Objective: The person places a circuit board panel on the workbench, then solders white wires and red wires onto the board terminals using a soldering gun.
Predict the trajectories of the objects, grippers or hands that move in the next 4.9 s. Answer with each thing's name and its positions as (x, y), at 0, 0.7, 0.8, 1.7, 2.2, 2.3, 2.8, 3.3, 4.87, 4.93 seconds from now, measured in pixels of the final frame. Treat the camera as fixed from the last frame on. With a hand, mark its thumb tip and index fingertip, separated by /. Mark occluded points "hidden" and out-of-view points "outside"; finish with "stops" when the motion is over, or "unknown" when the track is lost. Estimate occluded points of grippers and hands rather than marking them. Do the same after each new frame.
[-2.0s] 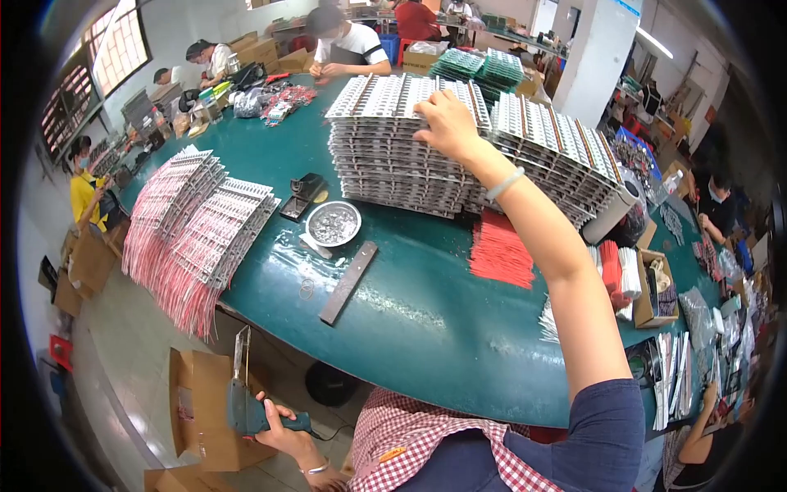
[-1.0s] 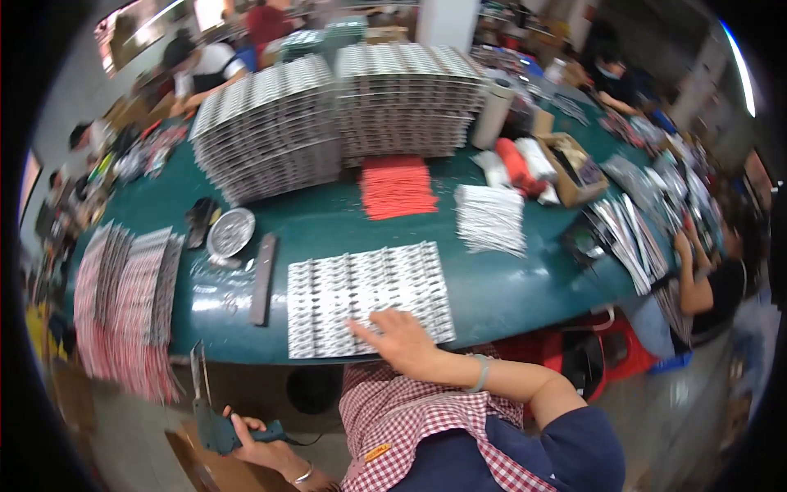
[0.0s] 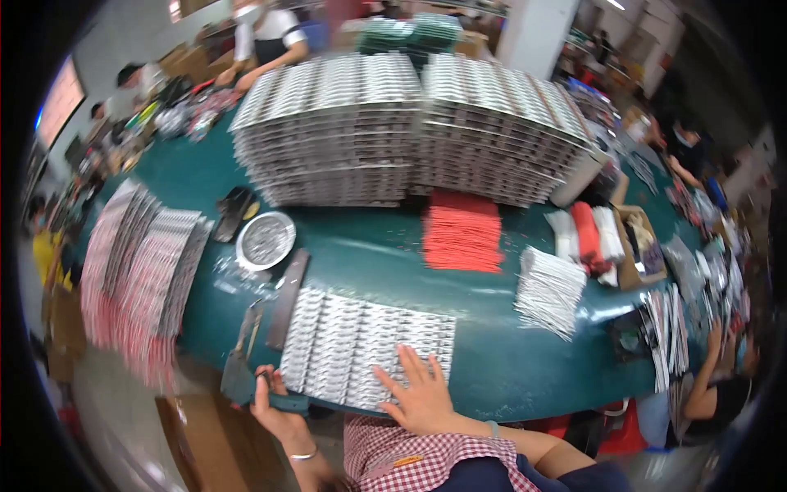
dark green soldering gun: (239, 374) (228, 373) (227, 374) (256, 378) (255, 368) (249, 373) (289, 398) (350, 383) (284, 388) (284, 388)
small bunch of white wires: hidden hidden hidden hidden (547, 300) (553, 295) (510, 309) (460, 324) (428, 310) (427, 310)
left hand: (257, 380)/(257, 370) (248, 377)/(253, 364) (249, 379)/(252, 365) (282, 383)/(272, 370) (281, 374)/(268, 362) (276, 379)/(268, 366) (327, 415)/(296, 386) (379, 404)/(352, 374) (318, 391)/(296, 377) (319, 390)/(297, 376)
right hand: (380, 404)/(375, 366) (448, 370)/(450, 343) (517, 342)/(518, 320) (534, 315)/(530, 306) (542, 308)/(540, 303) (548, 302)/(546, 296) (496, 332)/(496, 329) (474, 329)/(464, 322) (445, 319)/(433, 308) (445, 317)/(431, 307)

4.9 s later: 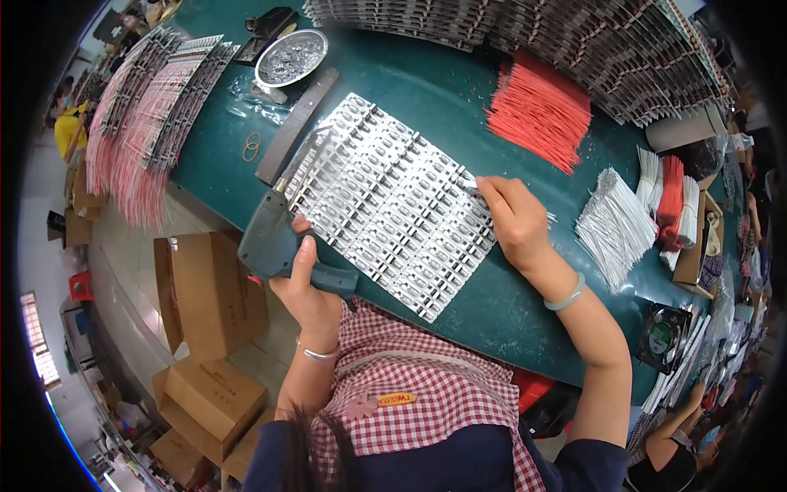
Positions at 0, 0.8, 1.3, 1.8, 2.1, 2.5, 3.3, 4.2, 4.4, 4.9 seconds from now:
dark green soldering gun: (269, 230) (279, 201) (261, 211) (304, 280) (328, 359) (342, 361) (353, 354) (358, 350) (367, 348) (365, 356)
small bunch of white wires: (477, 184) (488, 168) (474, 163) (470, 282) (444, 306) (439, 306) (441, 301) (448, 294) stops
left hand: (310, 241)/(290, 218) (315, 210)/(303, 191) (293, 218)/(282, 198) (341, 309)/(317, 268) (353, 378)/(342, 354) (359, 376)/(350, 360) (365, 366)/(358, 356) (371, 361)/(364, 348) (377, 357)/(370, 344) (377, 359)/(370, 353)
right hand: (495, 203)/(485, 182) (498, 186)/(493, 163) (483, 180)/(479, 160) (482, 290)/(477, 281) (454, 317)/(451, 304) (451, 314)/(444, 306) (455, 312)/(446, 301) (459, 303)/(455, 293) stops

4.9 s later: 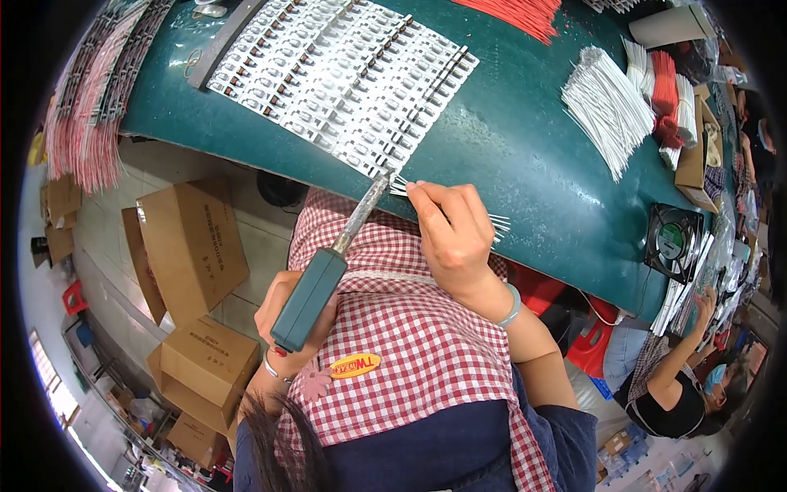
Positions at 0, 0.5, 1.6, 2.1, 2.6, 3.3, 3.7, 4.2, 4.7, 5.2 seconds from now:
dark green soldering gun: (315, 288) (311, 286) (309, 278) (319, 274) (307, 284) (320, 270) (324, 268) (309, 273) (318, 266) (329, 257)
left hand: (332, 291)/(319, 282) (329, 290)/(319, 278) (329, 289)/(317, 272) (339, 282)/(325, 267) (331, 286)/(319, 273) (339, 278)/(326, 262) (342, 273)/(329, 261) (333, 282)/(321, 267) (337, 276)/(327, 258) (345, 269)/(334, 255)
right hand: (422, 205)/(414, 186) (420, 212)/(417, 186) (425, 195)/(418, 176) (422, 200)/(419, 174) (424, 195)/(415, 175) (426, 188)/(423, 167) (424, 189)/(421, 166) (422, 187)/(419, 166) (430, 176)/(427, 156) (431, 178)/(426, 154)

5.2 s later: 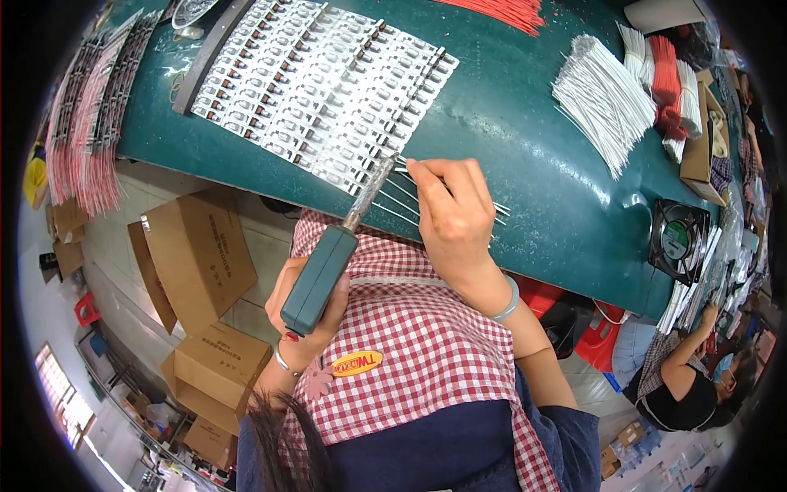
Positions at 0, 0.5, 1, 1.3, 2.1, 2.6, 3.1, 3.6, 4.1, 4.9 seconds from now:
dark green soldering gun: (326, 267) (318, 275) (323, 272) (245, 282) (44, 256) (289, 244) (323, 251) (309, 264) (322, 254) (250, 226)
left hand: (342, 277)/(330, 265) (337, 285)/(325, 269) (341, 280)/(329, 267) (281, 276)/(267, 261) (67, 217)/(62, 203) (320, 273)/(306, 241) (340, 274)/(332, 258) (333, 281)/(323, 262) (336, 274)/(327, 255) (286, 271)/(285, 224)
right hand: (422, 184)/(415, 161) (422, 184)/(415, 164) (421, 184)/(417, 163) (423, 184)/(417, 163) (421, 184)/(413, 167) (436, 174)/(425, 161) (431, 175)/(423, 157) (432, 178)/(424, 156) (434, 180)/(425, 156) (432, 172)/(424, 156)

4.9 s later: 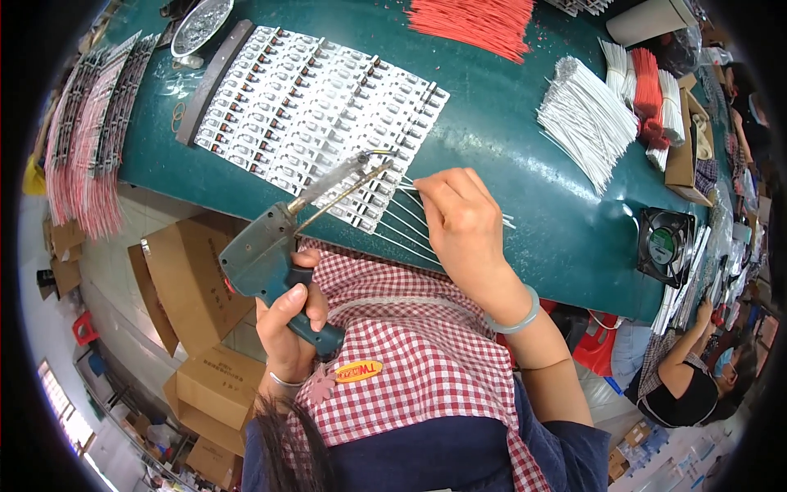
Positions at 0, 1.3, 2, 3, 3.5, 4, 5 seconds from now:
dark green soldering gun: (264, 250) (337, 268) (312, 290) (339, 260) (333, 268) (331, 266) (338, 259)
left hand: (299, 291)/(295, 247) (353, 293)/(348, 278) (343, 298)/(333, 274) (355, 287)/(350, 270) (353, 289)/(346, 269) (354, 285)/(343, 262) (355, 283)/(349, 267)
right hand: (430, 197)/(422, 183) (438, 191)/(429, 176) (435, 194)/(428, 175) (440, 178)/(432, 163) stops

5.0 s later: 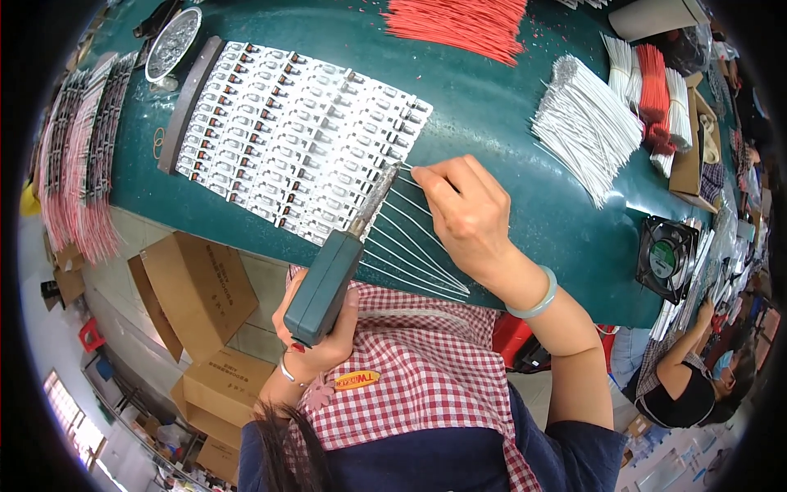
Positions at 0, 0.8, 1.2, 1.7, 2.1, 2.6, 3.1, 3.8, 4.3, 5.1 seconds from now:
dark green soldering gun: (330, 274) (323, 271) (330, 265) (320, 272) (310, 268) (316, 273) (328, 250) (344, 251) (327, 251) (345, 239)
few white wires: hidden hidden hidden hidden hidden (569, 129) (440, 144) (431, 149) (431, 148) (433, 140)
left hand: (347, 297)/(341, 282) (346, 292)/(335, 271) (350, 289)/(341, 272) (345, 291)/(333, 270) (341, 292)/(325, 262) (347, 292)/(331, 265) (357, 275)/(339, 251) (360, 278)/(353, 264) (354, 275)/(339, 250) (363, 268)/(355, 253)
right hand: (429, 192)/(421, 175) (438, 168)/(432, 161) (434, 170)/(427, 161) (438, 169)/(431, 160) (557, 140)/(560, 130) (559, 130)/(564, 129) (450, 154)/(451, 147) (447, 163)/(440, 154) (446, 161)/(441, 151) (444, 150)/(439, 142)

